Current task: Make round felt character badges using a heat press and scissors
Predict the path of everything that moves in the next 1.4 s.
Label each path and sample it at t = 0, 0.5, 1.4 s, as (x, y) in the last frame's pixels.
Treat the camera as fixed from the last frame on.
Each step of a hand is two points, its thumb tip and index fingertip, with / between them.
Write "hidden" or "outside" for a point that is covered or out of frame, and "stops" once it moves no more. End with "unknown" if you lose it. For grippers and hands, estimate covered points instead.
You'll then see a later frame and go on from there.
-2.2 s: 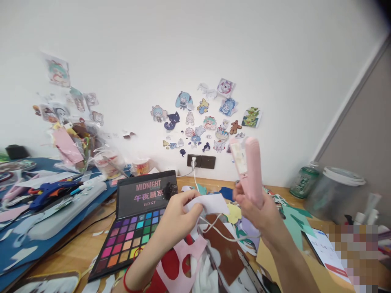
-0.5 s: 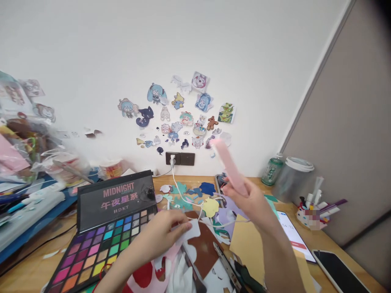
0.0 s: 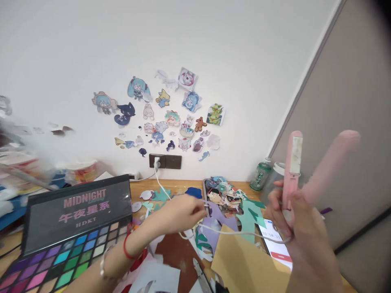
pink hair straightener: (305, 187) (302, 186) (282, 178)
right hand: (288, 186)/(276, 185) (297, 189)/(274, 186) (267, 185)/(256, 183)

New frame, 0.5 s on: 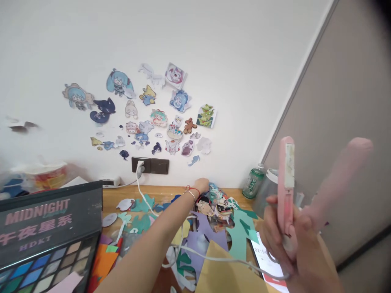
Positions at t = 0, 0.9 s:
pink hair straightener: (302, 203) (278, 194)
right hand: (297, 208)/(268, 201) (259, 203)/(246, 197)

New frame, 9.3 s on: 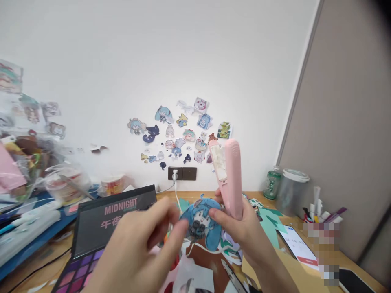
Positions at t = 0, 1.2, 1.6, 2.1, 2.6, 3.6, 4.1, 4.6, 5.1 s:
pink hair straightener: (230, 179) (205, 211) (209, 215) (209, 235) (207, 262) (215, 276) (208, 290) (210, 264) (204, 257)
blue-haired felt character: (202, 222) (149, 226) (146, 227) (157, 242) (135, 273) (149, 274) (149, 272) (144, 258) (157, 238)
left hand: (184, 216)/(175, 225) (155, 214)/(164, 214) (153, 220)/(164, 219) (156, 238)/(167, 237) (136, 268)/(158, 267) (126, 289)/(160, 281) (119, 289)/(160, 277) (144, 266)/(157, 255) outside/(173, 249)
right hand: (210, 208)/(215, 195) (213, 227)/(208, 215) (219, 236)/(217, 212) (222, 259)/(221, 219) (225, 283)/(225, 228) outside/(230, 235) outside/(232, 242) (234, 287)/(232, 233) (230, 264)/(229, 228)

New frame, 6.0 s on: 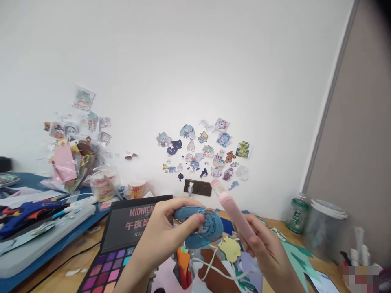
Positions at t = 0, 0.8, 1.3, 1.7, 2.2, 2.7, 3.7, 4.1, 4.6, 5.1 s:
pink hair straightener: (235, 214) (313, 243) (316, 242) (308, 236) (309, 240) (311, 251) (333, 249) (332, 239) (329, 235) (317, 241)
blue-haired felt character: (202, 226) (239, 271) (238, 275) (230, 266) (225, 267) (220, 272) (244, 276) (247, 245) (235, 230) (241, 218)
left hand: (202, 212)/(204, 213) (236, 256)/(236, 241) (238, 265)/(242, 250) (236, 255)/(237, 246) (232, 246)/(231, 241) (228, 251)/(230, 243) (251, 242)/(261, 246) (245, 239)/(241, 231) (233, 223)/(233, 230) (233, 235)/(248, 231)
right hand: (247, 229)/(236, 227) (260, 251)/(259, 235) (266, 254)/(262, 241) (262, 246)/(260, 235) (253, 248)/(250, 238) (247, 250)/(248, 245) (263, 234)/(273, 234) (267, 230)/(273, 227) (263, 227)/(268, 225) (253, 238)/(257, 232)

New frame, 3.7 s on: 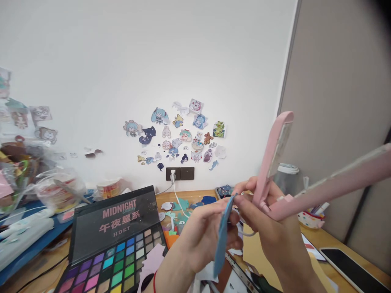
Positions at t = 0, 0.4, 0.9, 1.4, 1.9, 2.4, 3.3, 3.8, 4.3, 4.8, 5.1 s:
pink hair straightener: (293, 187) (292, 181) (290, 179) (281, 186) (292, 178) (263, 179) (224, 181) (224, 187) (224, 192) (227, 211) (225, 210)
blue-haired felt character: (223, 234) (225, 207) (214, 198) (218, 185) (216, 186) (191, 176) (194, 188) (197, 186) (188, 197) (189, 213) (185, 212)
left hand: (228, 204)/(238, 205) (223, 202)/(219, 197) (210, 191)/(212, 197) (212, 203)/(224, 194) (208, 190)/(193, 167) (179, 175)/(184, 180) (184, 179)/(183, 187) (186, 181)/(179, 197) (193, 190)/(188, 178) (209, 216)/(204, 194) (205, 211)/(198, 185)
right hand: (238, 193)/(246, 191) (242, 189)/(247, 186) (238, 188)/(243, 185) (229, 199)/(233, 194) (241, 188)/(247, 189) unknown

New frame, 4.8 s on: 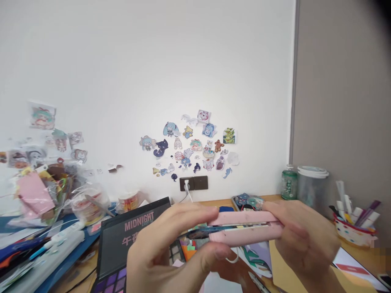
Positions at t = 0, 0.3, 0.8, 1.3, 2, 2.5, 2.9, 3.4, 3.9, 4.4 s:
pink hair straightener: (244, 228) (242, 227) (260, 196) (245, 205) (249, 202) (254, 198) (247, 201) (241, 215) (242, 207) (241, 206)
blue-haired felt character: (205, 230) (201, 229) (203, 207) (200, 206) (209, 211) (214, 206) (216, 206) (220, 204) (223, 212) (219, 193)
left hand: (226, 235)/(218, 212) (221, 229)/(211, 202) (200, 207)/(199, 221) (197, 203)/(197, 208) (204, 210)/(203, 228) (212, 215)/(211, 238) (216, 212)/(211, 238) (217, 211)/(213, 238) (210, 221)/(204, 255) (205, 208)/(213, 232)
right hand: (286, 221)/(262, 214) (290, 220)/(262, 214) (294, 199)/(261, 202) (278, 198)/(254, 209) (280, 196)/(254, 210) (284, 193)/(255, 205) (275, 193)/(258, 215) (270, 197)/(249, 213) (272, 196)/(250, 212) (270, 195)/(252, 217)

